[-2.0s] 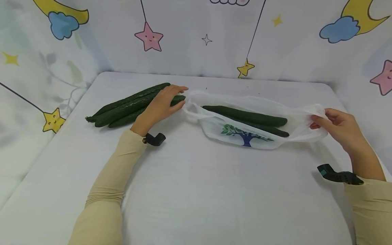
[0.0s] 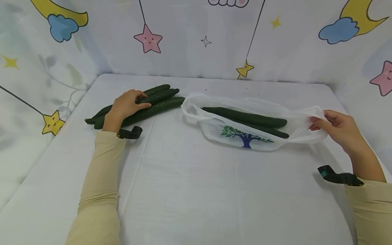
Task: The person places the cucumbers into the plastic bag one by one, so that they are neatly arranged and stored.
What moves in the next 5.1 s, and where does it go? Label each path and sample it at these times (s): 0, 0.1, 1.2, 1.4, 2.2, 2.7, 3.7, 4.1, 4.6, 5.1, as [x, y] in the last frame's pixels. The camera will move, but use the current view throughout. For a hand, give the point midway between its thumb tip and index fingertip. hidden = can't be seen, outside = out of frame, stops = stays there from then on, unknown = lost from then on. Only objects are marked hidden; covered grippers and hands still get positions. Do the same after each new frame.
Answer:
dark green cucumber with pointed tip: [134, 104] [133, 104] [140, 96] [142, 97] [153, 95] [162, 94] [184, 103] [190, 107] [200, 108] [209, 106]
left hand: [149, 102] [149, 101] [151, 94] [152, 95] [161, 94] [168, 96] [188, 105] [196, 109] [210, 112] [220, 109]

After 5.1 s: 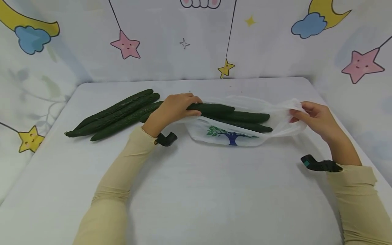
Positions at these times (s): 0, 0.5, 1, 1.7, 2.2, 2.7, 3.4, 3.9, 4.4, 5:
dark green cucumber with pointed tip: [189, 108] [193, 107] [201, 103] [214, 104] [223, 104] [231, 104] stops
left hand: [202, 110] [207, 107] [216, 104] [229, 106] [239, 107] [244, 107] [245, 105] [243, 106] [241, 107] [237, 106]

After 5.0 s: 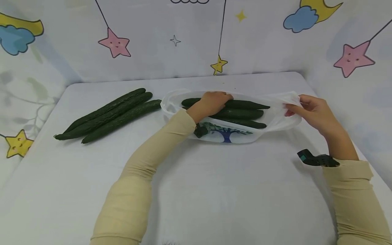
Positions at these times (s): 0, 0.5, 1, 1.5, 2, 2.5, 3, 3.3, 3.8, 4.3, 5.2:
left hand: [231, 103] [225, 104] [221, 106] [220, 106] [213, 107] [199, 106] [186, 106] [178, 105] [168, 105] [156, 105] [144, 109]

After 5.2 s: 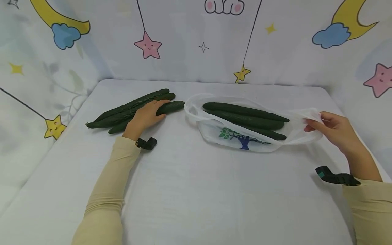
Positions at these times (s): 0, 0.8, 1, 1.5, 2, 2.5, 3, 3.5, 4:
thick dark green cucumber: [146, 115] [147, 115] [147, 114] [147, 112] [146, 111] [151, 106] [157, 104] [169, 105] [183, 104]
left hand: [168, 108] [168, 108] [168, 106] [168, 104] [168, 103] [174, 98] [180, 98] [192, 101] [206, 103]

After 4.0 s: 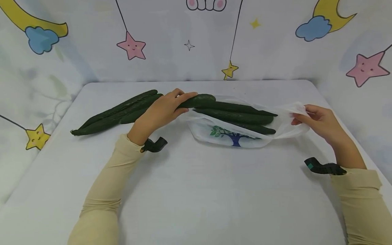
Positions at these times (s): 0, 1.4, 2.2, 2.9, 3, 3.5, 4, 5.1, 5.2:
thick dark green cucumber: [168, 106] [202, 107] [217, 106] [227, 107] [227, 107] [234, 107] [234, 107] [228, 106] [227, 106]
left hand: [193, 103] [229, 107] [243, 108] [252, 109] [252, 109] [258, 110] [257, 110] [244, 110] [243, 110]

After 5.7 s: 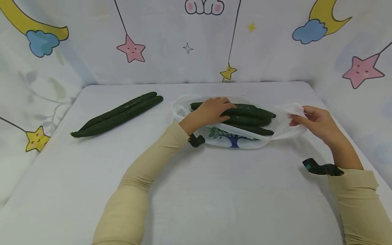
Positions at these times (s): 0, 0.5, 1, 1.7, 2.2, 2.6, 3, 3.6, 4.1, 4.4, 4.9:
left hand: [235, 113] [225, 114] [214, 115] [187, 111] [168, 109] [155, 107] [150, 107] [144, 107] [142, 108] [142, 109] [144, 111]

